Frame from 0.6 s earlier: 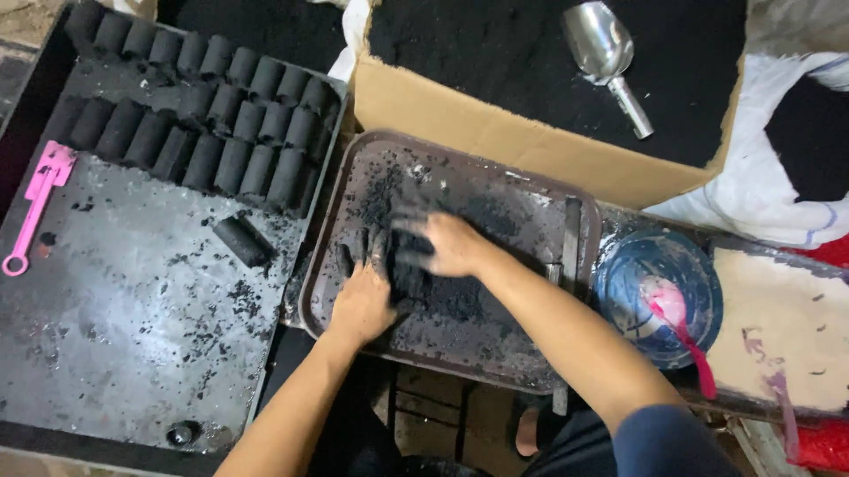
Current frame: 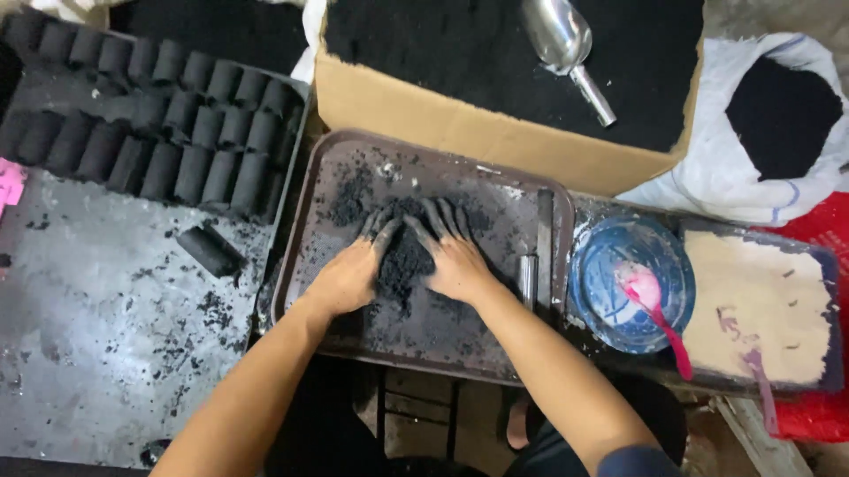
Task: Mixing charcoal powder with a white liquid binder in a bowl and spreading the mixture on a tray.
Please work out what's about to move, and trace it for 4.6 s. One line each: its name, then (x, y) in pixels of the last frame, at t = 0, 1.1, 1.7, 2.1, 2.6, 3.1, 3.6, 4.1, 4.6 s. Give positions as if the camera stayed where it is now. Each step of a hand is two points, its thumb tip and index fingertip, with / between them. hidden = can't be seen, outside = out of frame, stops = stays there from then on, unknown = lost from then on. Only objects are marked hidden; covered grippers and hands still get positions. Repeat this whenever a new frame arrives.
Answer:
black charcoal mixture: (403, 258) (401, 245) (402, 232) (413, 225) (410, 248) (422, 243) (414, 252) (410, 248) (403, 238)
left hand: (368, 288)/(384, 243) (423, 303)/(413, 242) (381, 307)/(380, 272) (409, 298)/(387, 268) (366, 239)/(351, 226) (394, 209)/(392, 186) (371, 288)/(383, 239) (337, 301)/(351, 268) (320, 320)/(331, 278)
right hand: (408, 277)/(410, 224) (407, 251)/(397, 221) (403, 240)/(400, 216) (441, 224)/(452, 187) (382, 197)/(362, 184) (438, 204)/(428, 184) (463, 302)/(446, 259) (455, 328)/(445, 273) (423, 309)/(421, 244)

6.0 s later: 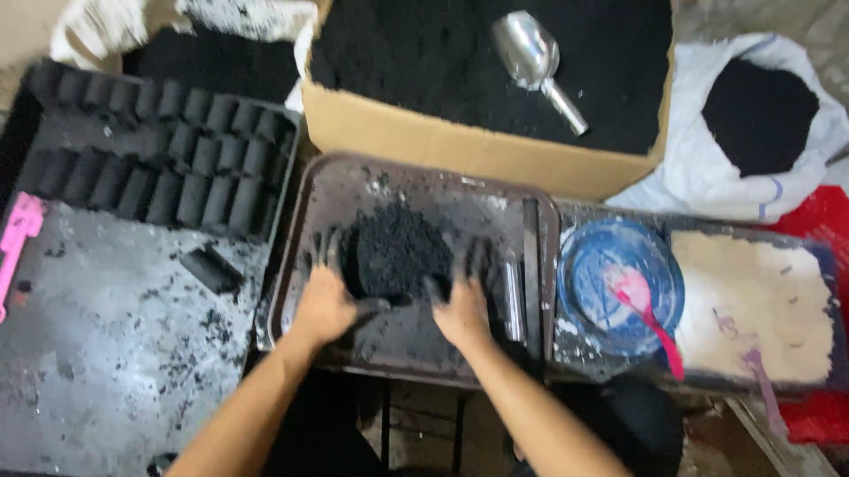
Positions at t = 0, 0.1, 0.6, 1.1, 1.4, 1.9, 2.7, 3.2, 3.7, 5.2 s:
black charcoal mixture: (395, 252) (398, 249) (392, 250) (386, 271) (386, 263) (391, 250) (390, 265) (392, 250) stops
left hand: (350, 304)/(341, 280) (365, 298)/(361, 271) (350, 317)/(347, 288) (353, 302)/(355, 263) (360, 275)/(367, 254) (364, 271)/(376, 247) (368, 291)/(377, 241) (363, 262)/(364, 238) (356, 253)/(356, 242) (363, 252)/(376, 236)
right hand: (425, 286)/(456, 249) (420, 253)/(461, 230) (420, 223)/(437, 207) (385, 313)/(370, 236) (414, 275)/(408, 242) (390, 260)/(389, 214) (409, 294)/(388, 242) (403, 245)/(403, 207) (416, 258)/(417, 251) (420, 260)/(391, 235)

